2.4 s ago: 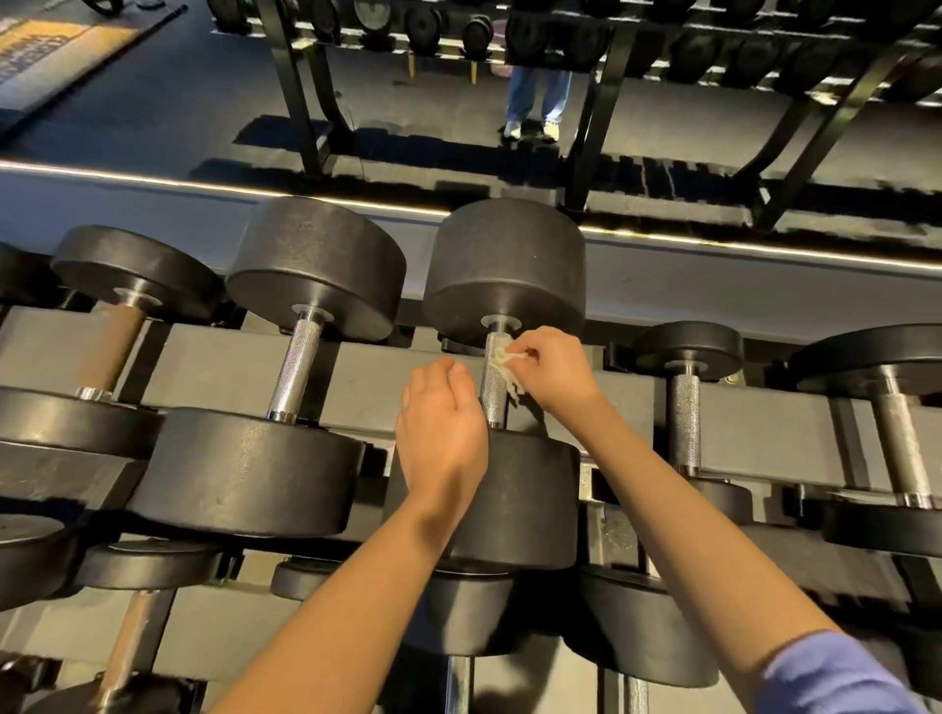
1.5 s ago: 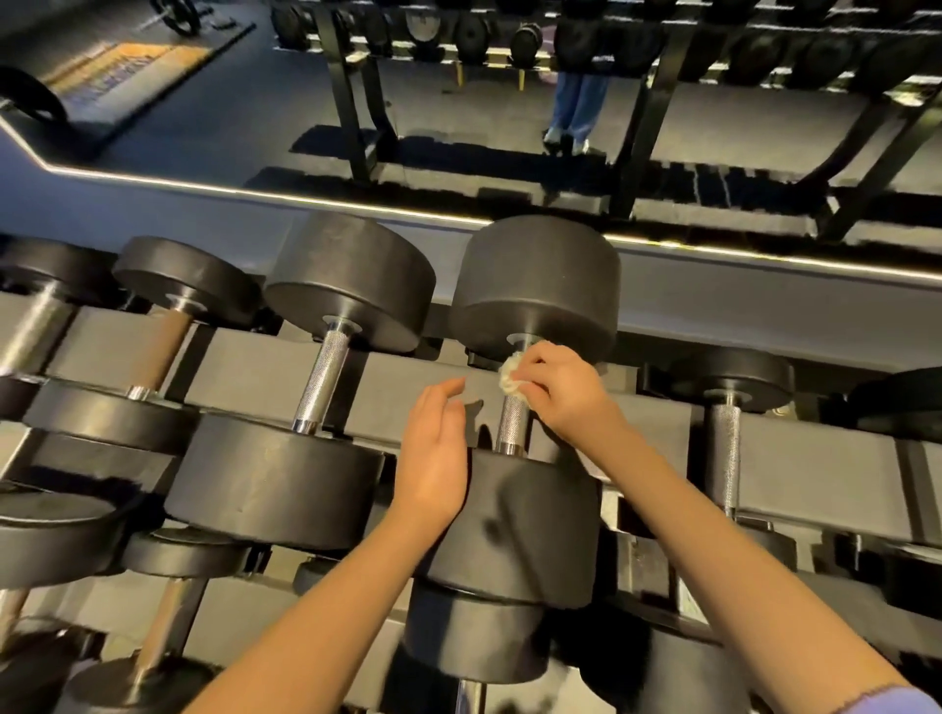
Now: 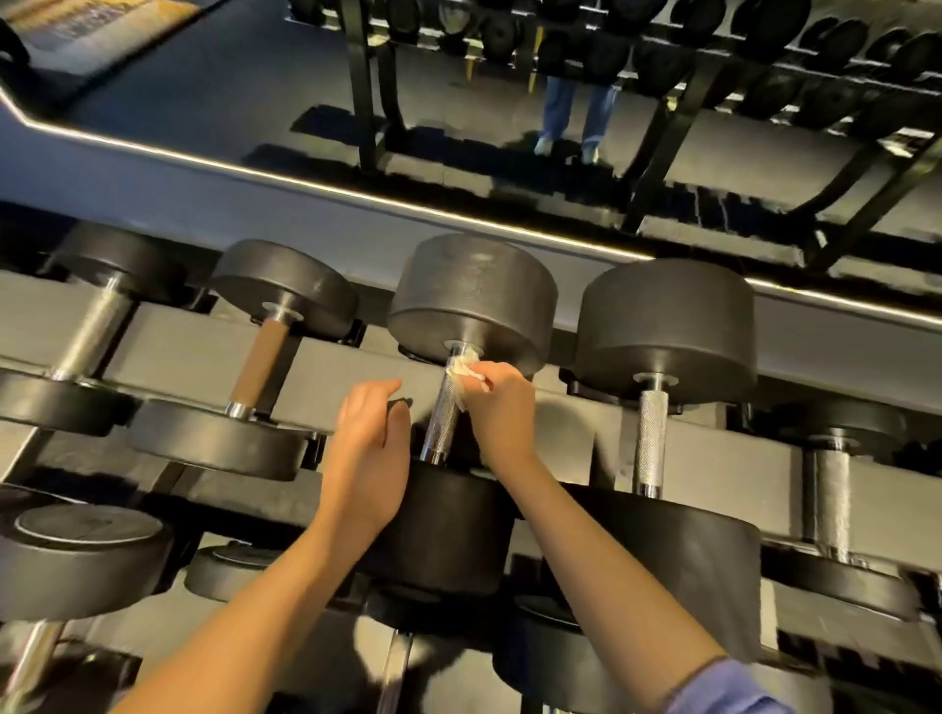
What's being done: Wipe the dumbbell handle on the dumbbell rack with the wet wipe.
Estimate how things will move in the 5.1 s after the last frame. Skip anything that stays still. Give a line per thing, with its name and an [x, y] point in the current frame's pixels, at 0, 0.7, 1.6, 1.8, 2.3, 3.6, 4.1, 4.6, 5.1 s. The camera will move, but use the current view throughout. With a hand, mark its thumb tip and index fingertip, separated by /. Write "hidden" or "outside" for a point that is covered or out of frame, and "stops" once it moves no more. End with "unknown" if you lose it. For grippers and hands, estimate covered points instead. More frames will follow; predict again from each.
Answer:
crumpled white wet wipe: [462, 371] [440, 409] [439, 371] [428, 419] [456, 376] [383, 420] [278, 410] [258, 384] [256, 340]
left hand: [395, 401]/[400, 379] [387, 403]/[399, 383] [380, 399]/[392, 380] [378, 398]/[392, 382] [376, 397]/[393, 386] [276, 483]/[274, 463] [197, 421]/[198, 411] [204, 362]/[226, 367] [207, 348]/[227, 364]
right hand: [482, 390]/[478, 403] [456, 411]/[446, 408] [452, 378]/[448, 372] [439, 430]/[444, 432] [465, 375]/[463, 371] [389, 421]/[389, 406] [282, 409]/[288, 395] [267, 382]/[272, 381] [266, 347]/[253, 365]

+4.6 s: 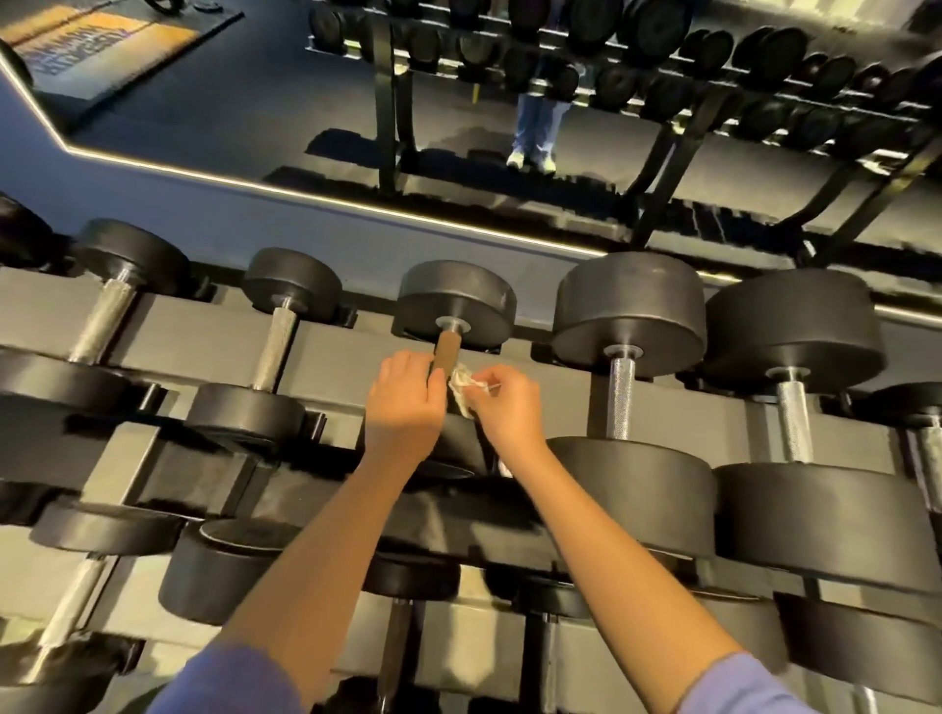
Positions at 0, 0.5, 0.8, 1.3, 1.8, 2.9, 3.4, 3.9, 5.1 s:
crumpled white wet wipe: [462, 387] [448, 348] [452, 338] [453, 336] [451, 343] [442, 346] [434, 373] [435, 382] [411, 392]
left hand: [436, 367]/[435, 373] [425, 356]/[426, 370] [423, 359]/[410, 355] [423, 360]/[413, 347] [428, 365]/[427, 350] [446, 346]/[440, 359] [435, 368]/[435, 367] [432, 380]/[430, 376] [411, 382]/[416, 381]
right hand: [474, 385]/[472, 384] [454, 354]/[451, 370] [467, 341]/[461, 350] [467, 339]/[463, 340] [459, 349]/[453, 354] [463, 363]/[457, 367] [467, 370]/[456, 376] [470, 370]/[471, 366] [469, 373]/[467, 371]

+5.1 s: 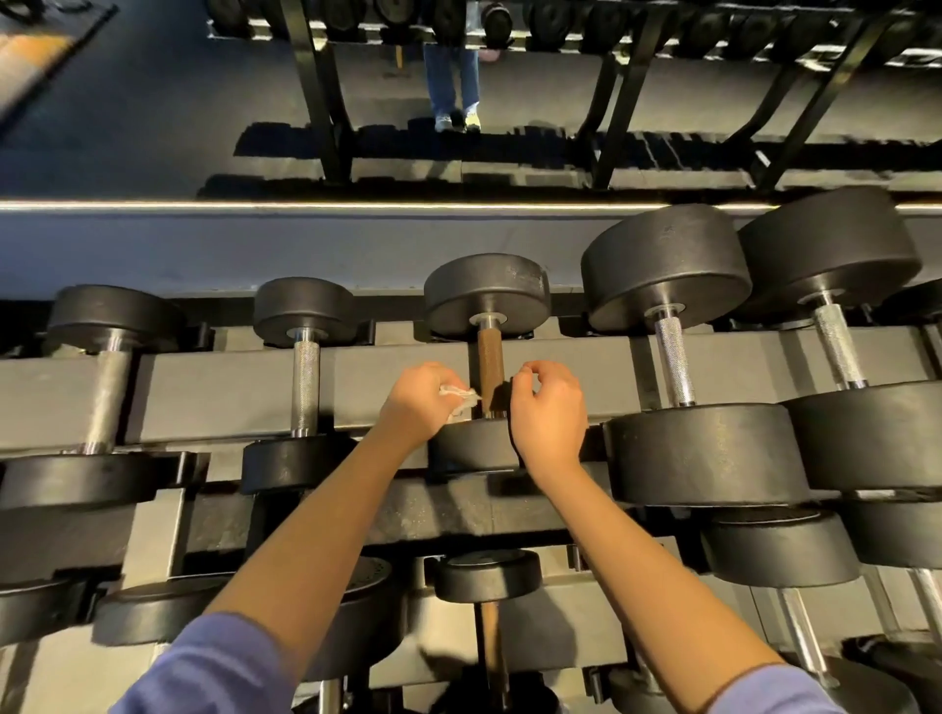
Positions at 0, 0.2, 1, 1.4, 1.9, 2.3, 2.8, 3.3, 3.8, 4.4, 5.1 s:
crumpled white wet wipe: [461, 399] [417, 406] [300, 409] [292, 407] [296, 346] [292, 397] [298, 418] [308, 393] [319, 403] [307, 354] [312, 405]
left hand: [460, 389]/[461, 387] [411, 396]/[414, 398] [301, 408]/[303, 409] [283, 403]/[288, 400] [289, 339]/[296, 336] [285, 387]/[290, 385] [295, 411]/[301, 412] [297, 382]/[308, 380] [301, 384]/[304, 368] [260, 376]/[282, 385] [261, 380]/[279, 402]
right hand: [528, 370]/[521, 367] [491, 378]/[489, 382] [417, 402]/[426, 413] [337, 415]/[331, 433] [330, 393]/[321, 412] [332, 395]/[329, 410] [335, 395]/[336, 398] [338, 396]/[338, 390] [326, 407]/[320, 411] [313, 352]/[311, 358] [315, 406]/[312, 406]

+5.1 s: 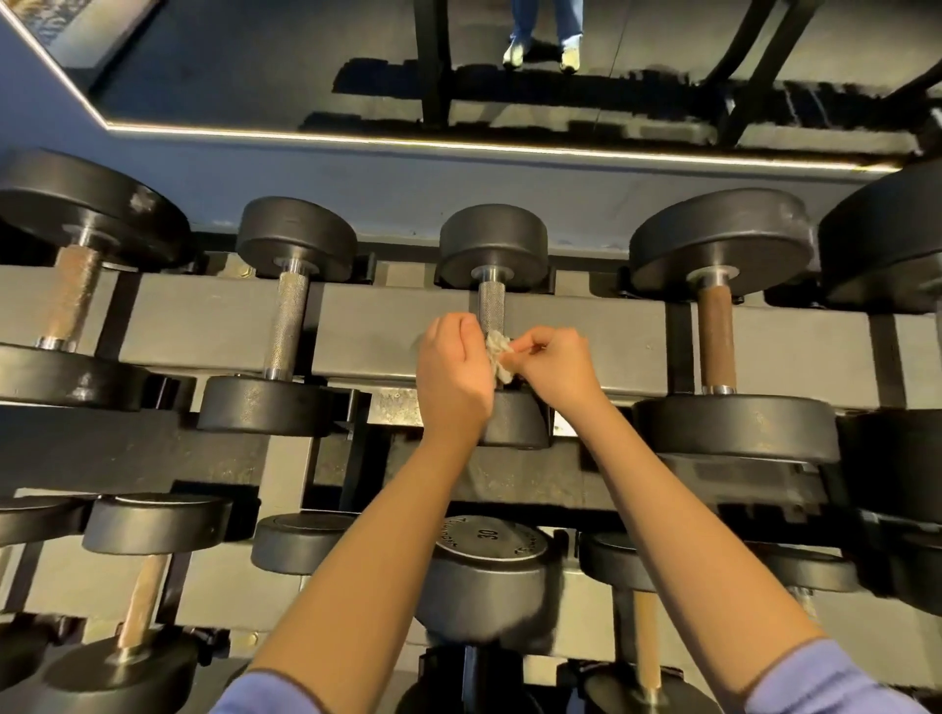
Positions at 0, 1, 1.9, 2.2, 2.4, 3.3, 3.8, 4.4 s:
crumpled white wet wipe: [500, 355] [553, 530] [490, 636] [484, 669] [485, 638] [480, 644] [475, 695] [472, 658]
left hand: [463, 320]/[481, 347] [492, 533]/[474, 484] [493, 587]/[500, 537] [477, 612]/[477, 552] [477, 615]/[477, 549] [449, 662]/[451, 609] [470, 680]/[474, 680] [461, 648]/[461, 651]
right hand: [501, 356]/[502, 356] [558, 527]/[561, 525] [497, 626]/[495, 624] [488, 656]/[488, 676] [492, 628]/[491, 636] [484, 629]/[485, 636] [488, 687]/[483, 669] [513, 695]/[513, 670]

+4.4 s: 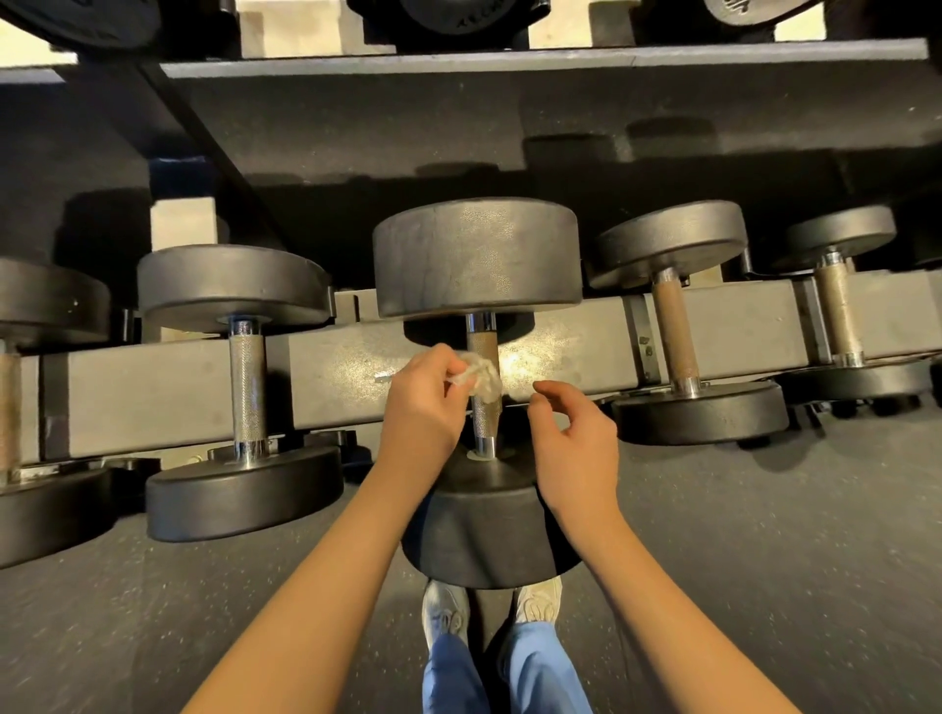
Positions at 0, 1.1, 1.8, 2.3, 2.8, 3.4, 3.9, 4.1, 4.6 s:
crumpled white wet wipe: [480, 378] [473, 348] [384, 434] [253, 407] [230, 398] [232, 346] [237, 353] [242, 366] [255, 415]
left hand: [464, 371]/[465, 373] [460, 335]/[464, 343] [374, 419]/[374, 419] [244, 399]/[240, 410] [215, 396]/[212, 406] [216, 353]/[236, 352] [229, 350]/[234, 342] [234, 360]/[242, 357] [247, 403]/[246, 411]
right hand: [539, 395]/[532, 378] [529, 408]/[523, 383] [524, 410]/[509, 400] [387, 430]/[390, 420] [272, 393]/[253, 412] [280, 390]/[267, 409] [278, 392]/[271, 412] stops

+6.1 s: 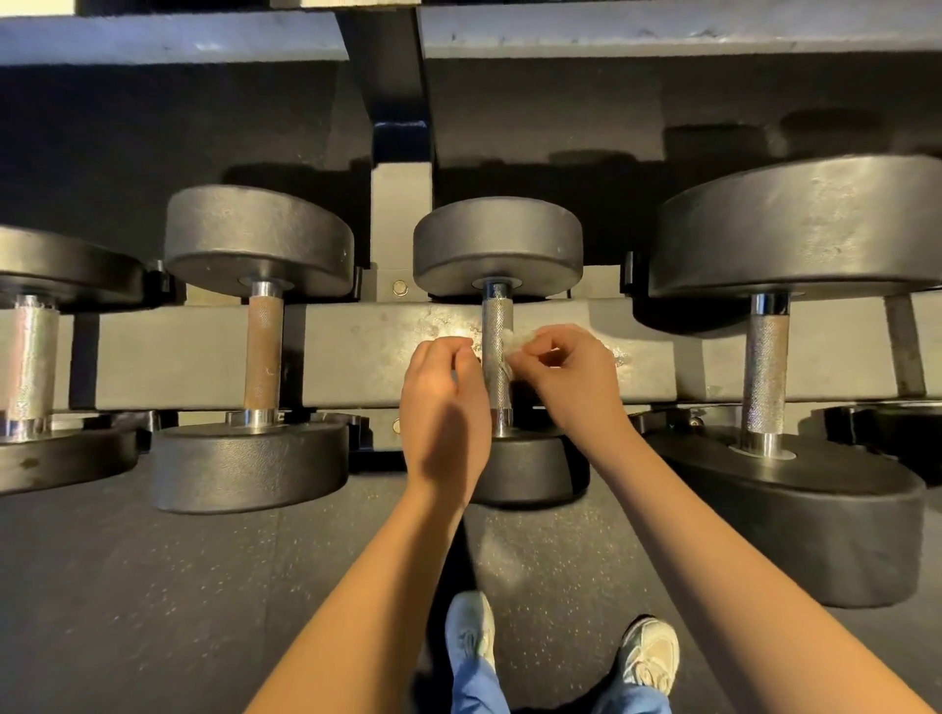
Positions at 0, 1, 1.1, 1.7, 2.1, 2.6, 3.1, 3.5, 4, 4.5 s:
crumpled white wet wipe: [509, 350] [505, 370] [500, 323] [500, 378] [452, 373] [310, 386] [270, 316] [259, 321] [261, 379] [248, 326]
left hand: [461, 349]/[481, 371] [456, 349]/[482, 343] [456, 347]/[483, 345] [449, 360]/[453, 335] [281, 394]/[284, 373] [188, 358]/[214, 348] [183, 359]/[207, 353] [172, 364]/[204, 371] [178, 360]/[210, 370] [190, 365]/[215, 358]
right hand: [508, 353]/[518, 361] [498, 358]/[502, 358] [502, 317]/[504, 320] [489, 378]/[505, 384] [444, 360]/[452, 354] [308, 374]/[308, 368] [270, 319]/[273, 307] [270, 315]/[266, 312] [259, 373]/[256, 364] [252, 333]/[256, 334]

